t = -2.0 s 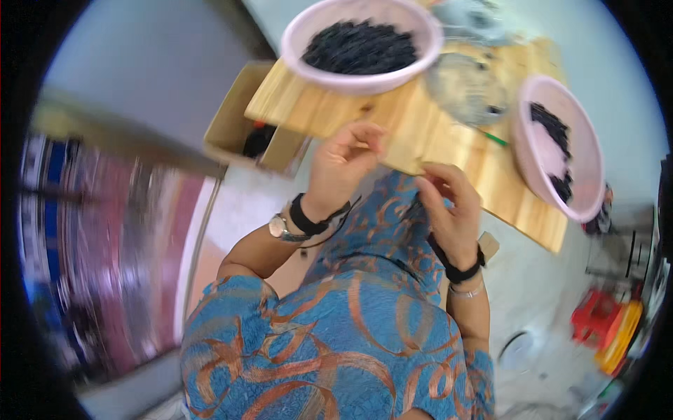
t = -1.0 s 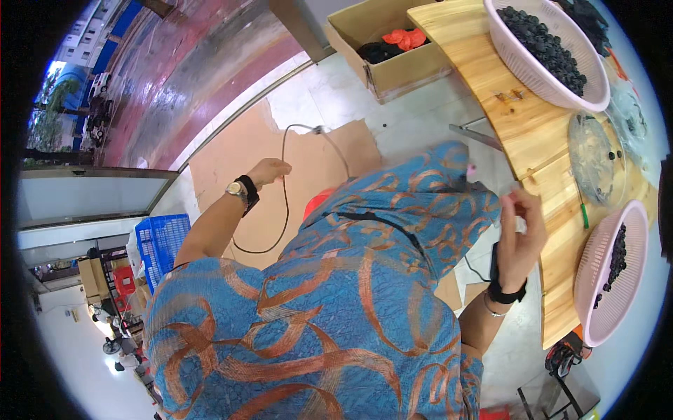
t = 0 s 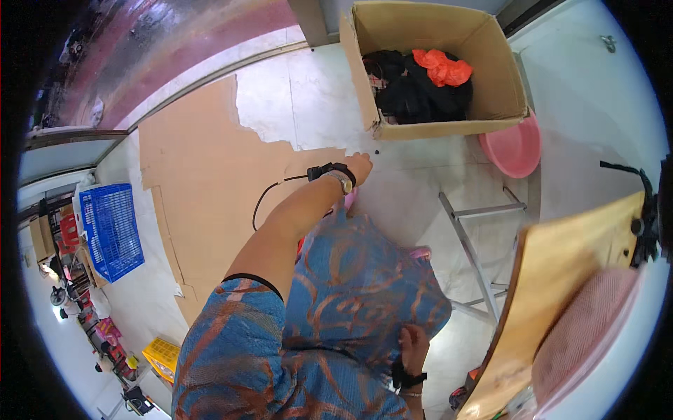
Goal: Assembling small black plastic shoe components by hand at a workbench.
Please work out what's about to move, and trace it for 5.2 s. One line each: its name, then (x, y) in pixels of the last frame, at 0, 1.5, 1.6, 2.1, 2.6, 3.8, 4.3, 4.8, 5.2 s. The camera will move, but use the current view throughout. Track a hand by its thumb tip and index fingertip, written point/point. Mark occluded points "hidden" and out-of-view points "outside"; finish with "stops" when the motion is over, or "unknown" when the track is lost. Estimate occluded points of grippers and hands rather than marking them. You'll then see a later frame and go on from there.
left hand: (359, 176)/(364, 170) (379, 198)/(378, 197) (381, 200)/(380, 199) (466, 183)/(476, 171) unknown
right hand: (404, 331)/(407, 327) (402, 355)/(403, 353) (402, 352)/(402, 351) (397, 341)/(395, 340) (398, 344)/(397, 340) (387, 353)/(387, 350) (390, 360)/(389, 357) (385, 371)/(388, 368) (403, 404)/(408, 401)

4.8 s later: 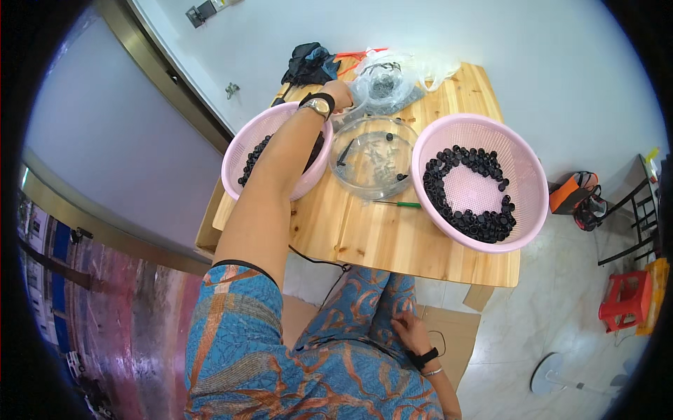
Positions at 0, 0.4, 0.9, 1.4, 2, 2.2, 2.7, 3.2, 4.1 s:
small black plastic plunger insert: hidden hidden hidden (303, 255) (296, 252) (299, 254) (298, 253) (308, 251) (337, 228)
left hand: (348, 104)/(347, 105) (347, 93)/(351, 89) (312, 221)/(322, 210) (296, 257)/(303, 251) (287, 254)/(295, 247) (291, 257)/(298, 250) (290, 255)/(297, 248) (299, 253)/(309, 245) (337, 234)/(339, 224)
right hand: (395, 322)/(399, 319) (400, 313)/(402, 308) (386, 156)/(393, 155) (382, 162)/(385, 156) (382, 155)/(387, 150) (396, 162)/(400, 151) (384, 162)/(385, 160) (375, 144)/(383, 145) (380, 135)/(379, 129)

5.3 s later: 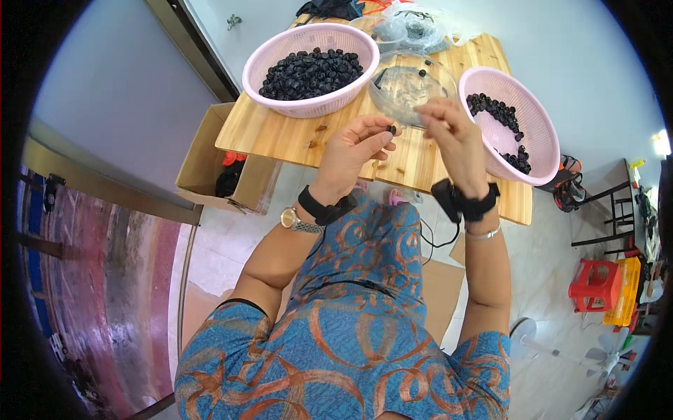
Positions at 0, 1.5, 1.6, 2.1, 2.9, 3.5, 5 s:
small black plastic plunger insert: (392, 130) (419, 176) (420, 178) (447, 181) (535, 214) (548, 229) (528, 225)
left hand: (387, 138)/(391, 125) (407, 174)/(419, 168) (410, 178)/(421, 169) (435, 177)/(441, 174) (497, 115)/(504, 117) (494, 118)/(499, 115) (415, 215)/(423, 201)
right hand: (428, 119)/(422, 112) (430, 184)/(430, 173) (429, 186)/(430, 177) (446, 192)/(454, 174) (533, 220)/(539, 208) (545, 236)/(552, 222) (529, 238)/(532, 214)

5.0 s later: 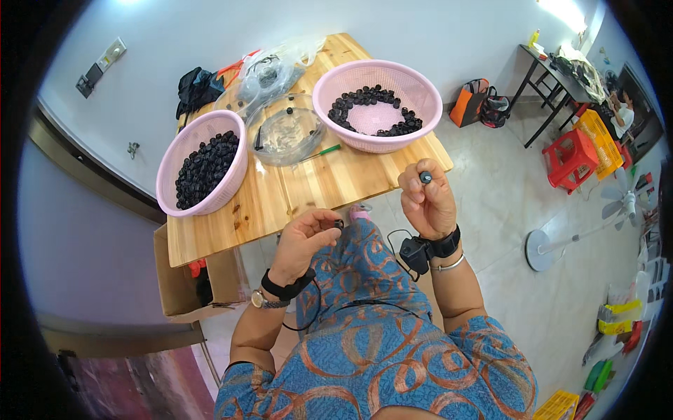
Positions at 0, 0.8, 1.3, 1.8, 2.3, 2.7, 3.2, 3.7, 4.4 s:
small black plastic plunger insert: (425, 177) (430, 174) (425, 180) (419, 182) (405, 185) (357, 199) (346, 203) (345, 201) (354, 202)
round black plastic housing: (340, 224) (340, 237) (336, 226) (343, 220) (340, 217) (333, 202) (332, 201) (330, 199) (342, 203)
left hand: (336, 233)/(336, 217) (336, 244)/(338, 230) (333, 235)/(334, 221) (339, 229)/(338, 214) (337, 226)/(336, 210) (326, 210)/(328, 194) (322, 207)/(331, 192) (317, 204)/(330, 190) (335, 211)/(339, 192)
right hand: (433, 187)/(421, 166) (438, 183)/(427, 161) (434, 186)/(422, 170) (428, 187)/(412, 170) (412, 190)/(399, 175) (360, 209)/(359, 193) (352, 211)/(351, 195) (352, 210)/(351, 195) (359, 209)/(359, 195)

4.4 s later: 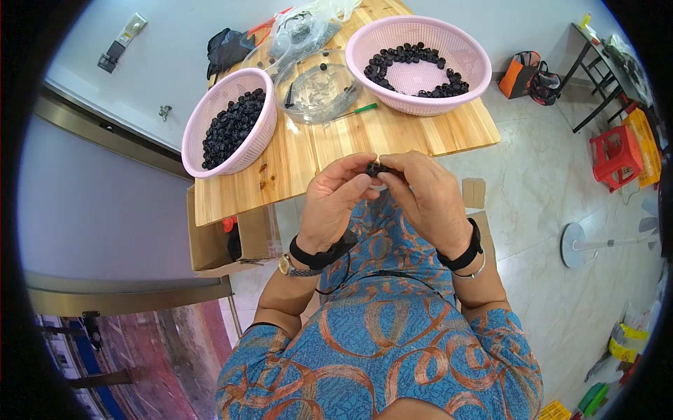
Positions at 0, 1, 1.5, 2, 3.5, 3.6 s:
round black plastic housing: (372, 169) (372, 168) (371, 166) (377, 166) (387, 213) (389, 213)
left hand: (363, 177)/(370, 156) (363, 177)/(367, 158) (361, 174)/(365, 156) (369, 175)/(374, 155) (380, 213)/(387, 182) (382, 214)/(389, 184)

